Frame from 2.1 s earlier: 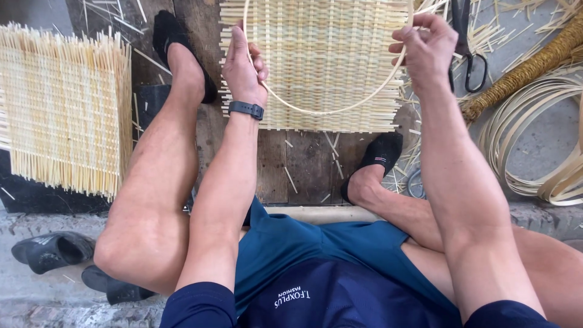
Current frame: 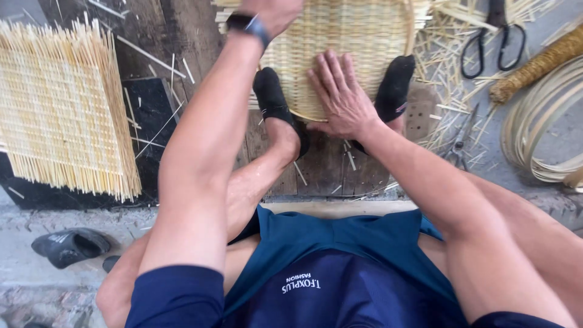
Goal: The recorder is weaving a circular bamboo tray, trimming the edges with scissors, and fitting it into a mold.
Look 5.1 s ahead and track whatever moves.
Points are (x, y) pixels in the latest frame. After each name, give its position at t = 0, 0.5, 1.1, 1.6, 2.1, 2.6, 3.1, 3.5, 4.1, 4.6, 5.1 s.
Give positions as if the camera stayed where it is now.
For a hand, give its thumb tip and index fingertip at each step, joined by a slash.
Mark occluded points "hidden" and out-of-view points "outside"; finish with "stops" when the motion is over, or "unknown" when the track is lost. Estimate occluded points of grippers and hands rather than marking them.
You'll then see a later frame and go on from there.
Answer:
woven bamboo mat: (332, 50) (337, 46) (330, 65) (330, 69) (333, 68) (328, 53) (327, 65) (340, 52) (340, 79) (336, 84) (323, 81)
thin bamboo hoop: (335, 44) (340, 44) (332, 68) (330, 71) (333, 70) (328, 53) (327, 65) (340, 52) hidden hidden hidden
round wooden mold: hidden hidden hidden hidden hidden hidden hidden hidden (342, 79) (338, 86) (324, 82)
large black scissors: (496, 26) (496, 26) (496, 26) (496, 26) (496, 26) (496, 26) (496, 26) (496, 26) (477, 48) (479, 76) (401, 90)
right hand: (308, 130)/(311, 66) (294, 115)/(307, 73) outside (385, 0)/(387, 21) outside/(381, 38) outside/(467, 10) (418, 90)/(417, 87) (461, 60)/(435, 68) (461, 78)/(486, 65) (446, 99)/(452, 100) (381, 110)/(383, 120)

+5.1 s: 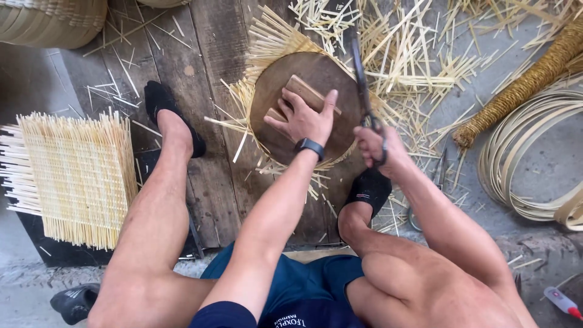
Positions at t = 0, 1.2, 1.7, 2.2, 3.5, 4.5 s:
large black scissors: (367, 109) (403, 99) (393, 99) (390, 93) (379, 86) (390, 79)
left hand: (334, 94)/(283, 87) (335, 140)/(315, 89) (322, 150)/(328, 100) (307, 142)/(328, 110) (337, 138)/(333, 126) (318, 141)/(311, 134)
right hand: (356, 129)/(360, 138) (417, 103)/(429, 110) (409, 105)/(423, 108) (406, 101)/(421, 102) (393, 95)/(411, 89) (408, 89)/(423, 91)

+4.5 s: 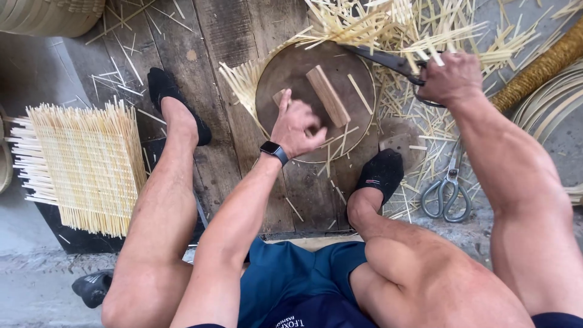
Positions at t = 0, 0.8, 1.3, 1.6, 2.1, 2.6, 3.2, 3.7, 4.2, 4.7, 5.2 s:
round wooden mold: (315, 101) (321, 105) (320, 103) (320, 101) (319, 100) (317, 103) (318, 104) (327, 109) (327, 109) (329, 113) (325, 105)
large black scissors: (401, 67) (377, 68) (381, 64) (387, 68) (390, 63) (391, 61) (480, 41) (469, 60) stops
left hand: (324, 134)/(317, 126) (346, 131)/(321, 78) (327, 137)/(337, 89) (320, 137)/(341, 102) (312, 137)/(339, 118) (304, 143)/(327, 132) (321, 72)/(320, 69) (350, 52)/(338, 52) (271, 85)/(268, 85) (267, 93)/(266, 94) (286, 142)/(293, 145)
right hand: (420, 76)/(437, 77) (393, 78)/(424, 56) (403, 78)/(418, 63) (411, 87)/(431, 81) (412, 82)/(433, 71) (414, 82)/(431, 76) (446, 68)/(493, 59) (377, 107)/(380, 108) (379, 127)/(383, 124) (386, 124)/(387, 122) (379, 124)/(377, 125)

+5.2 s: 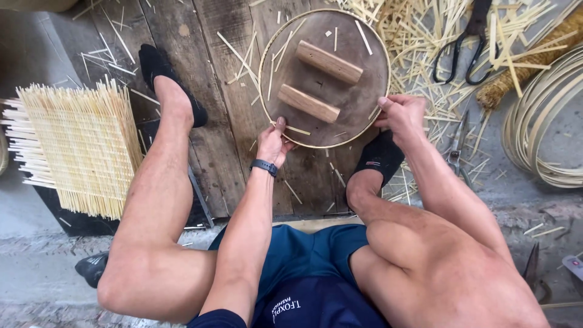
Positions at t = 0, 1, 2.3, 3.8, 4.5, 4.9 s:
woven bamboo mat: hidden (354, 0) (304, 57) hidden hidden hidden
thin bamboo hoop: hidden outside (304, 57) hidden hidden hidden
round wooden mold: (324, 78) (344, 46) (309, 72) stops
woven bamboo mat: hidden hidden (81, 151) (81, 151) (101, 140) (110, 147)
left hand: (283, 119)/(291, 122) (319, 54)/(309, 8) outside/(250, 4) unknown
right hand: (381, 98)/(378, 99) (324, 62)/(330, 39) (387, 112)/(366, 116) (391, 105)/(380, 112) (359, 153)/(356, 152) (361, 143)/(358, 143)

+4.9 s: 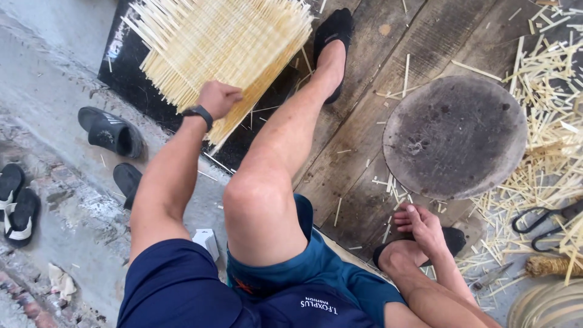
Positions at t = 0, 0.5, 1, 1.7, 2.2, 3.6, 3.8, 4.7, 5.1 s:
woven bamboo mat: (223, 50) (324, 32) (439, 125) (435, 120) (434, 115) (455, 133) stops
thin bamboo hoop: hidden hidden hidden hidden hidden (493, 162) (515, 190) (520, 208) (511, 105)
left hand: (239, 97)/(238, 93) (275, 93)/(284, 85) (383, 171)/(393, 139) (387, 165)/(429, 139) (385, 176)/(423, 148) (451, 73)/(464, 83) (462, 75)/(468, 116) (499, 102)/(478, 134) (407, 54)/(417, 81)
right hand: (410, 207)/(401, 206) (464, 188)/(447, 184) (476, 165)/(484, 158) (485, 159)/(494, 154) outside (540, 145)/outside (510, 116)/(563, 133) (528, 122)/(572, 158) outside

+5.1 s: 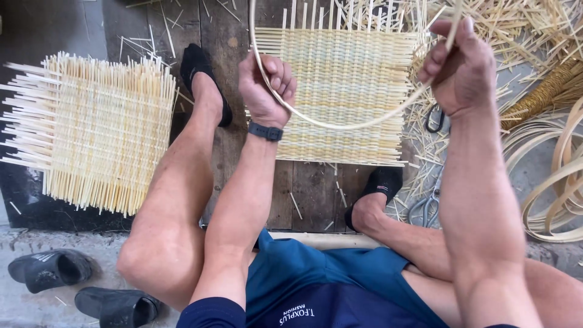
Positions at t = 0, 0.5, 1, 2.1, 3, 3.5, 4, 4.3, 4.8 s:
woven bamboo mat: (332, 93) (332, 93) (332, 93) (332, 93) (324, 72) (324, 67) (319, 84) (318, 92) (318, 100)
thin bamboo hoop: (353, 41) (353, 73) (343, 65) (321, 89) (326, 87) (324, 91) (317, 97) (316, 101) (316, 103)
left hand: (247, 44)/(268, 63) (262, 45)/(271, 65) (249, 53)/(262, 57) (264, 87)/(260, 81) (297, 52)/(287, 44) (322, 25)/(321, 21) (318, 20)/(304, 40) (318, 23)/(304, 41) (285, 39)/(277, 50)
right hand: (467, 20)/(438, 35) (451, 25)/(438, 55) (436, 34)/(424, 58) (382, 81)/(387, 79) (304, 135)/(313, 100) (319, 86)/(321, 67) (331, 19)/(337, 25) (358, 36)/(357, 64) (360, 40)/(354, 71)

